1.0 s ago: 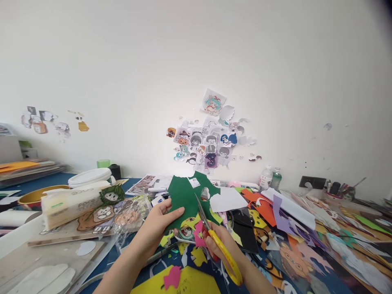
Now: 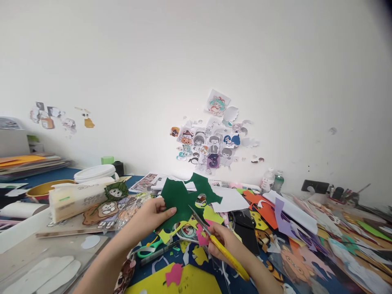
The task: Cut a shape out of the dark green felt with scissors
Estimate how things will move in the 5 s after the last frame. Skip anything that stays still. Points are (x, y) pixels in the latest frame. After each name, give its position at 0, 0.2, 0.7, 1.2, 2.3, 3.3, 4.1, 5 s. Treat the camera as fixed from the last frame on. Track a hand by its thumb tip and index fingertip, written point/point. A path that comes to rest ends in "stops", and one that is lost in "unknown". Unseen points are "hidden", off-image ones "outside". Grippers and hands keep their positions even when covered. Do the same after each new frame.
dark green felt piece: (186, 199) (189, 203) (190, 208) (200, 191) (200, 195) (193, 199) (193, 198) (193, 201)
scissors with yellow and red handles: (217, 243) (216, 244) (215, 246) (219, 233) (217, 238) (213, 246) stops
left hand: (179, 207)/(160, 213) (180, 211)/(162, 215) (181, 214)/(164, 219) (170, 193)/(176, 206) (196, 208)/(188, 237) (175, 202)/(173, 210) (177, 198)/(172, 210) (178, 197)/(179, 207)
right hand: (203, 250)/(211, 242) (203, 254)/(211, 244) (204, 257)/(213, 247) (210, 231)/(211, 236) (207, 238)/(206, 238) (203, 249)/(207, 251) (202, 249)/(211, 249) (205, 249)/(210, 253)

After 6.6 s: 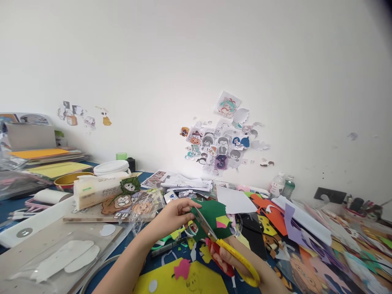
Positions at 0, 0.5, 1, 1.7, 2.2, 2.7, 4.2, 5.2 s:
left hand: (196, 213)/(200, 209) (200, 215)/(203, 212) (201, 217)/(203, 213) (198, 222)/(204, 214) (197, 225)/(205, 215) (199, 222)/(204, 213) (203, 220)/(204, 221) (200, 214)/(193, 228)

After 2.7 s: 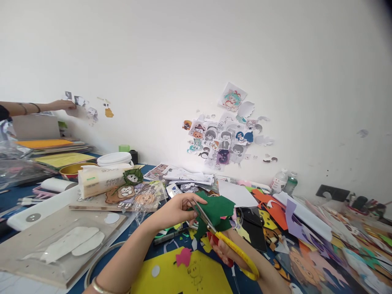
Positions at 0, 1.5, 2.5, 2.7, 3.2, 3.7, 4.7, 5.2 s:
dark green felt piece: (214, 212) (216, 212) (215, 211) (214, 209) (215, 209) (215, 210) (213, 201) (215, 200)
left hand: (201, 213)/(206, 205) (205, 212)/(206, 213) (202, 206)/(195, 220) (198, 200)/(193, 216) (204, 207)/(198, 218) (204, 210)/(199, 222) (193, 191)/(204, 198) (194, 190)/(200, 188)
right hand: (216, 240)/(204, 226) (220, 240)/(206, 228) (222, 238)/(210, 240) (223, 237)/(214, 241) (223, 238)/(213, 241) (223, 238)/(209, 234) unknown

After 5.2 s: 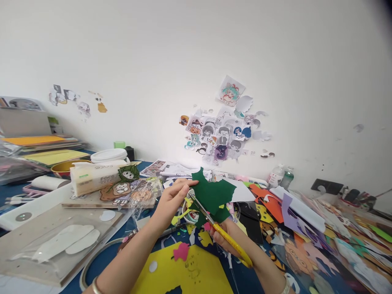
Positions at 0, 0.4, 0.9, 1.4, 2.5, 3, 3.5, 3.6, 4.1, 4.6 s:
dark green felt piece: (212, 196) (215, 193) (215, 194) (210, 199) (204, 189) (210, 187) (202, 196) (208, 199) (211, 195) (212, 194)
scissors with yellow and red handles: (219, 228) (219, 227) (220, 226) (216, 230) (220, 226) (221, 225) (217, 234) (216, 236) (218, 230) (220, 229)
left hand: (190, 186)/(197, 184) (194, 194)/(194, 199) (196, 195)/(195, 205) (191, 184)/(193, 189) (195, 191)/(187, 205) (199, 196)/(193, 206) (184, 185)/(196, 180) (185, 186)/(200, 187) (194, 204)/(204, 192) (198, 210)/(203, 189)

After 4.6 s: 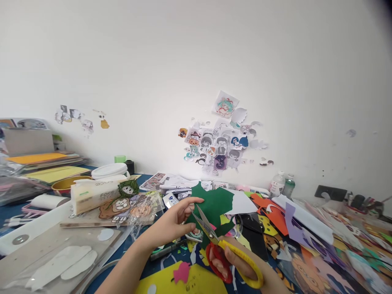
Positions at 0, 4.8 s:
left hand: (197, 225)/(202, 203) (204, 215)/(207, 215)

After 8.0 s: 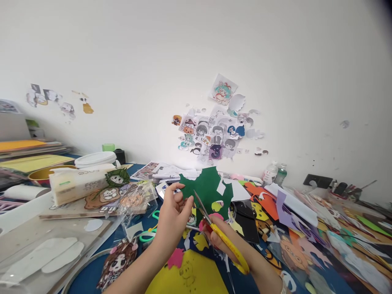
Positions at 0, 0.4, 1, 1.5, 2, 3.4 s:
dark green felt piece: (206, 188) (207, 190) (201, 192) (201, 192) (199, 192) (196, 186)
left hand: (191, 195)/(184, 189) (192, 195)/(184, 188) (191, 193)/(179, 180) (193, 193)/(182, 206) (195, 194)/(186, 211) (195, 197)/(182, 212)
right hand: (209, 236)/(204, 232) (208, 234)/(206, 233) (205, 234)/(209, 233) (205, 234)/(210, 234) (204, 234)/(210, 234) (209, 228)/(205, 232)

